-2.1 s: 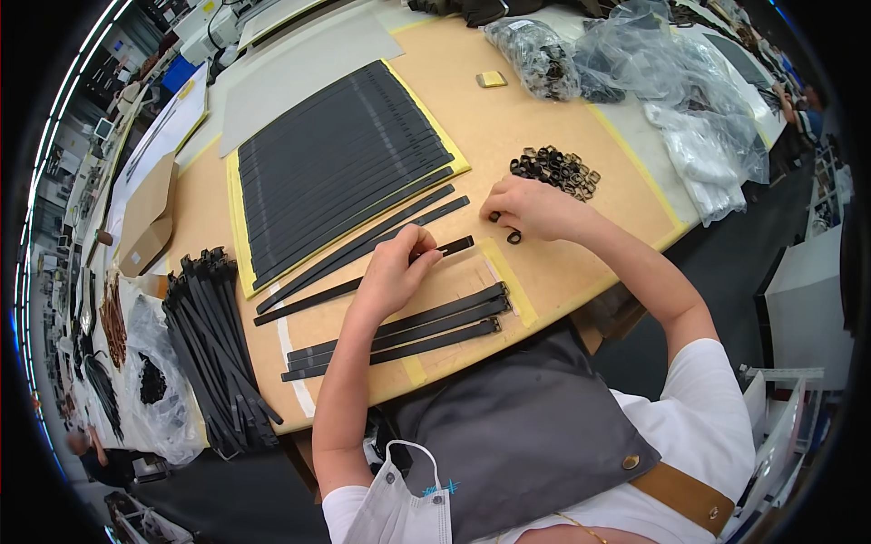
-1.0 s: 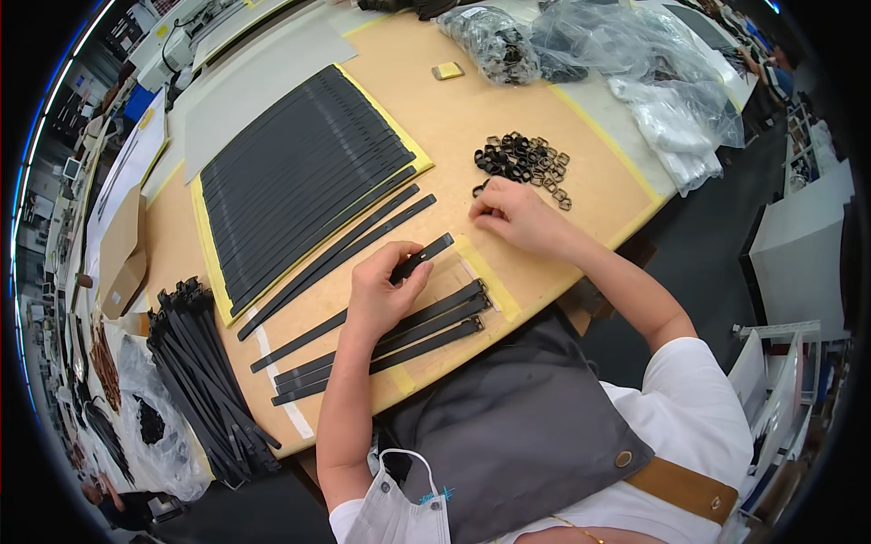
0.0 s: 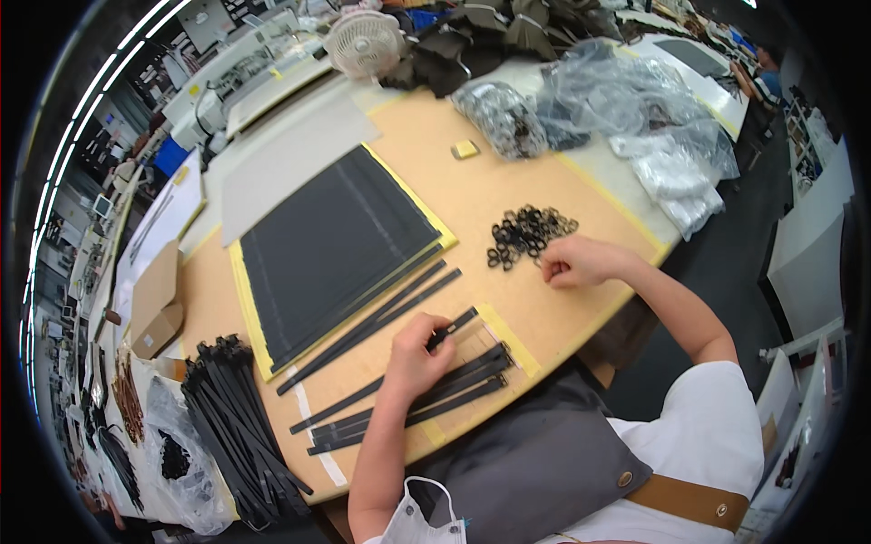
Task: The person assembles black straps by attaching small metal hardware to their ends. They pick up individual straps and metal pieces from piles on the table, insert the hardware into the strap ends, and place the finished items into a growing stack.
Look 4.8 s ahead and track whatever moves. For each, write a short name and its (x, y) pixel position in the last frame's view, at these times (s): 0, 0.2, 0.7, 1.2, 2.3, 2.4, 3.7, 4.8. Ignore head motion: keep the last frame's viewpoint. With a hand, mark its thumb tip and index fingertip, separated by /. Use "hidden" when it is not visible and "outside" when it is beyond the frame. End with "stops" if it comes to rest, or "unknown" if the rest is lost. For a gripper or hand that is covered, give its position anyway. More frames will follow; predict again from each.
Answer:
black strap: (385, 382) (381, 381) (379, 376) (379, 382) (377, 389) (376, 390) (375, 367) (382, 377)
small metal buckle: (554, 271) (545, 266) (498, 297) (493, 308) (448, 339) (447, 341) (440, 313) (463, 316)
left hand: (449, 338)/(446, 326) (447, 338)/(444, 326) (452, 338)/(449, 323) (450, 335)/(442, 324) (463, 346)/(453, 334) (461, 345)/(451, 334) (433, 330)/(424, 320) (446, 343)/(438, 332)
right hand: (557, 283)/(554, 279) (548, 277)/(548, 272) (501, 300)/(499, 296) (498, 310)/(493, 307) (461, 338)/(458, 337) (459, 339)/(455, 335) (462, 284)/(445, 292) (448, 330)/(455, 332)

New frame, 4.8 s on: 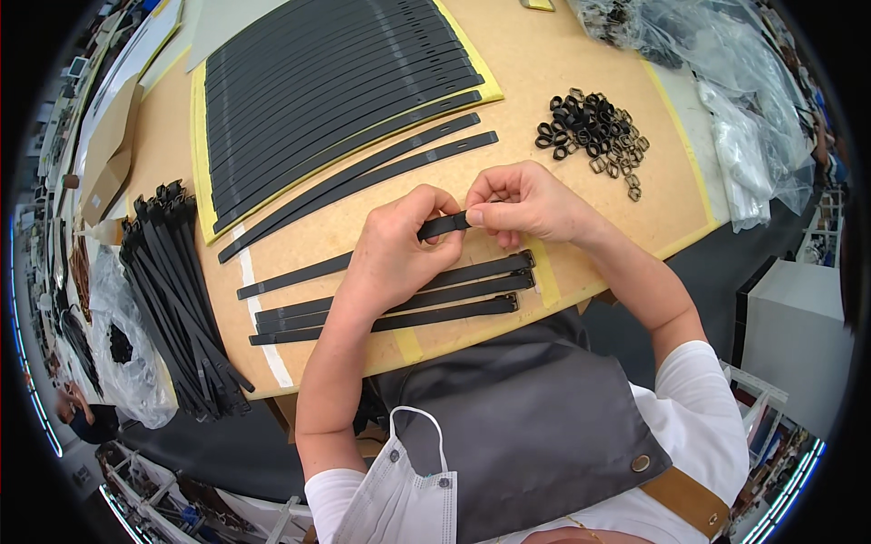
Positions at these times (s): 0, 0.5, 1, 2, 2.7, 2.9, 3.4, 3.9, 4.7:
black strap: (357, 260) (355, 260) (358, 261) (357, 255) (377, 267) (386, 272) stops
black strap: (354, 186) (354, 186) (354, 186) (354, 186) (354, 186) (352, 188) (341, 238) (347, 235) (346, 247)
small metal buckle: (495, 203) (496, 202) (500, 204) (496, 211) (507, 212) (525, 241) stops
black keeper loop: hidden hidden hidden hidden hidden hidden hidden (509, 165) (472, 190)
left hand: (457, 231)/(450, 213) (458, 234)/(449, 215) (461, 236)/(453, 214) (463, 234)/(460, 217) (457, 237)/(469, 220) (470, 244)/(479, 230) (446, 212)/(443, 190) (455, 210)/(451, 185) (457, 214)/(453, 194)
right hand: (467, 215)/(472, 218) (466, 215)/(473, 220) (467, 216)/(474, 220) (466, 227)/(468, 232) (472, 189)/(475, 175) (489, 159)/(489, 136) (525, 149)/(526, 147) (517, 164)/(514, 163) (478, 197)/(465, 186)

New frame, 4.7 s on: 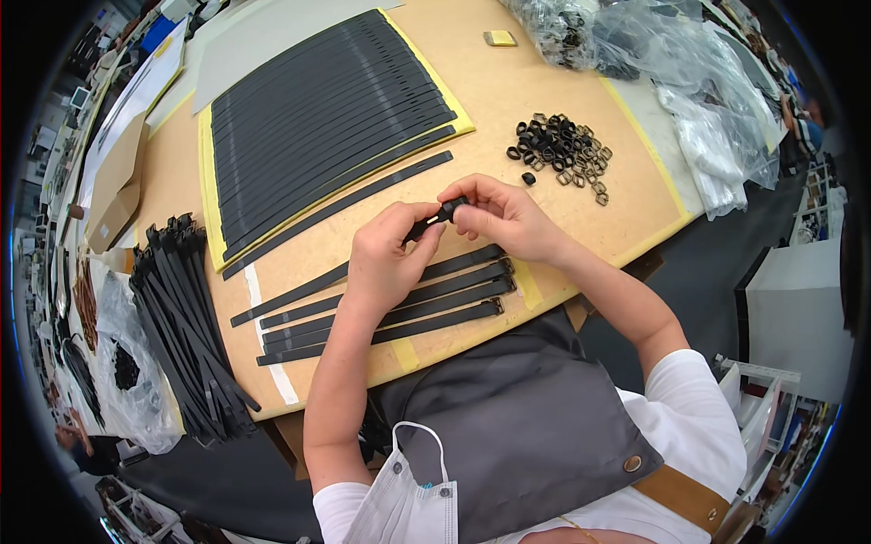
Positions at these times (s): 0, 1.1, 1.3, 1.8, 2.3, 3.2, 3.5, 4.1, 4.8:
black keeper loop: (450, 208) (445, 230) (444, 235) (425, 239) (425, 235) (426, 238) (427, 235) (409, 225) (401, 226)
small metal buckle: hidden hidden hidden hidden (565, 179) (514, 220) (514, 211) (452, 188) (459, 188)
left hand: (440, 230)/(435, 213) (459, 248)/(449, 212) (461, 246)/(453, 222) (450, 241)/(441, 225) (446, 238)/(437, 224) (443, 239)/(434, 225) (447, 239)/(438, 223) (435, 225)/(422, 209) (423, 222)/(413, 212)
right hand: (456, 213)/(445, 206) (450, 233)/(449, 234) (451, 232)/(448, 233) (464, 223)/(464, 225) (556, 183)/(562, 179) (522, 226)/(524, 219) (517, 214)/(523, 206) (459, 172)/(452, 171) (459, 185)/(461, 181)

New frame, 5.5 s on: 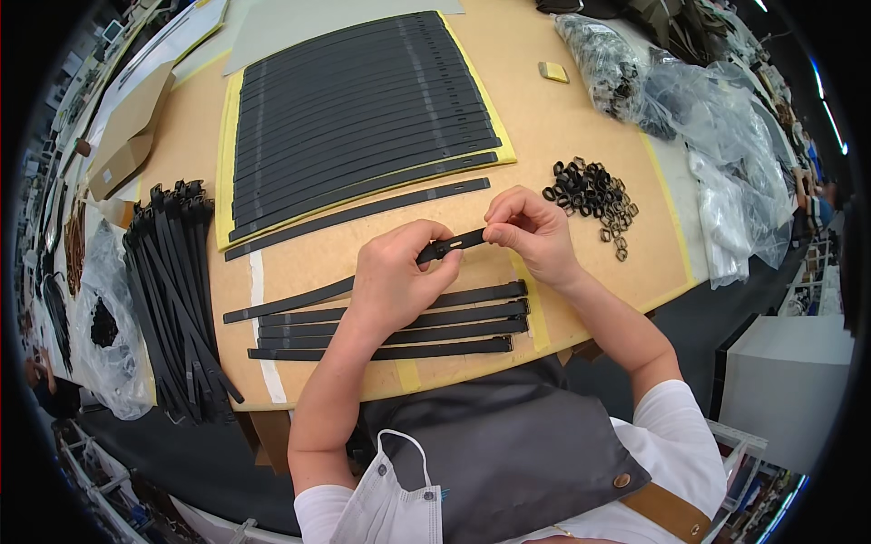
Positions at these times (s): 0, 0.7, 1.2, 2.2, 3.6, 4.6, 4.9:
black strap: (358, 283) (364, 289) (365, 293) (372, 279) (377, 292) stops
small metal buckle: (489, 228) (476, 248) (466, 252) (472, 236) (504, 253) stops
left hand: (453, 252)/(444, 241) (464, 267)/(453, 250) (464, 267)/(452, 252) (454, 257)/(448, 240) (463, 278)/(457, 265) (471, 279)/(472, 263) (471, 278)/(471, 262)
right hand: (489, 231)/(494, 222) (479, 250)/(470, 231) (474, 251)/(474, 240) (516, 213)/(488, 215) (475, 265)/(480, 269) (479, 267)/(483, 273) (474, 270)/(481, 280)

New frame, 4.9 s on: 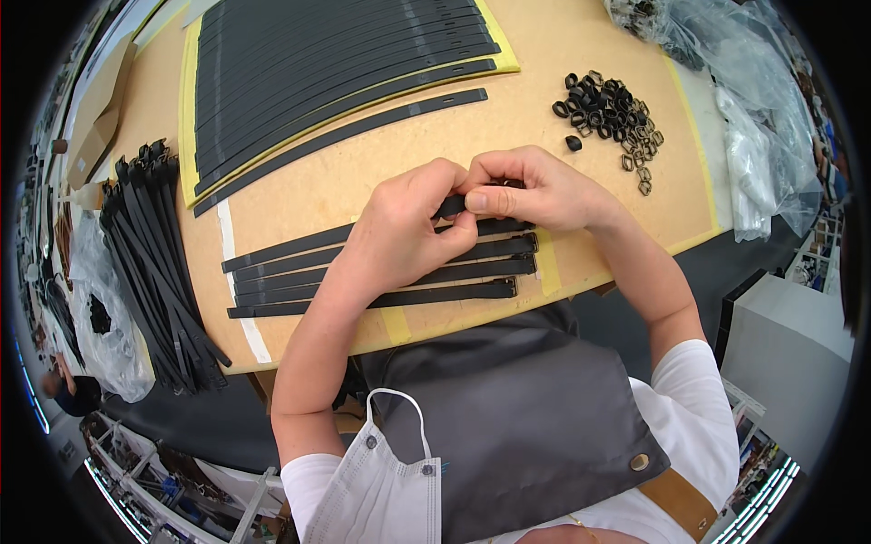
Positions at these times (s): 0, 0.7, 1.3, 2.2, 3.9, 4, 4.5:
black strap: (350, 233) (371, 225) (361, 233) stops
black strap: (332, 136) (328, 136) (332, 186) (337, 197) (342, 208) stops
small metal buckle: (504, 184) (515, 193) (511, 202) stops
black keeper loop: (573, 143) (573, 143) (573, 143) (510, 137) (429, 176) stops
left hand: (466, 210)/(464, 191) (467, 206)/(456, 192) (437, 167)/(434, 149) (449, 175)/(443, 150) (443, 182)/(445, 162) stops
right hand: (469, 200)/(479, 211) (482, 117)/(479, 98) (569, 120)/(578, 116) (510, 144)/(500, 131) (560, 156)/(559, 145) (547, 159)/(542, 146) (548, 155)/(549, 149)

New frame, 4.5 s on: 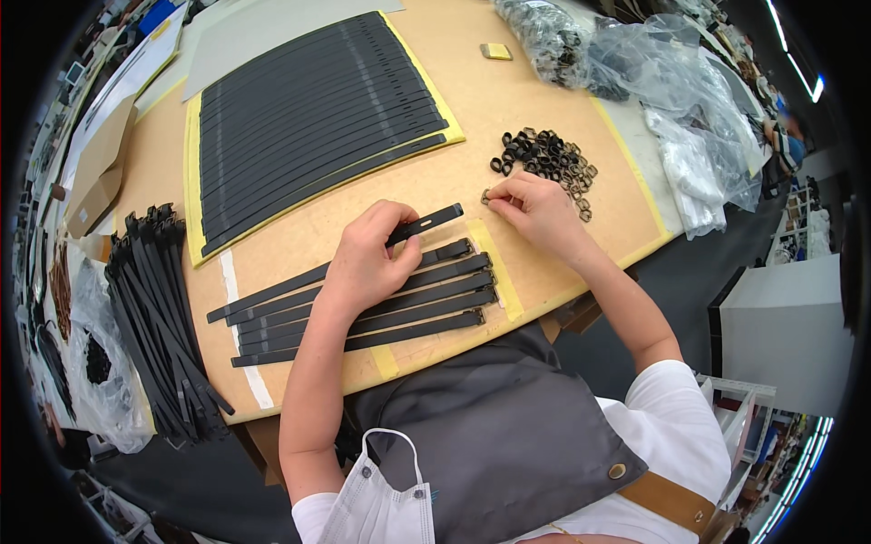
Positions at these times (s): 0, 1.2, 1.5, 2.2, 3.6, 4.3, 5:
black keeper loop: (401, 231) (400, 249) (408, 252) (410, 247) hidden hidden hidden
small metal buckle: (487, 196) (468, 236) (444, 248) (429, 239) hidden hidden (452, 220)
left hand: (412, 239)/(412, 222) (426, 256)/(420, 246) (432, 261)/(425, 244) (434, 251)/(425, 234) (423, 250)/(419, 229) (415, 250)/(407, 236) (422, 254)/(413, 234)
right hand: (497, 204)/(497, 200) (466, 238)/(466, 235) (451, 247)/(450, 241) (434, 237)/(439, 227) (422, 234)/(426, 238) (425, 232)/(431, 234) (431, 238)/(432, 238)

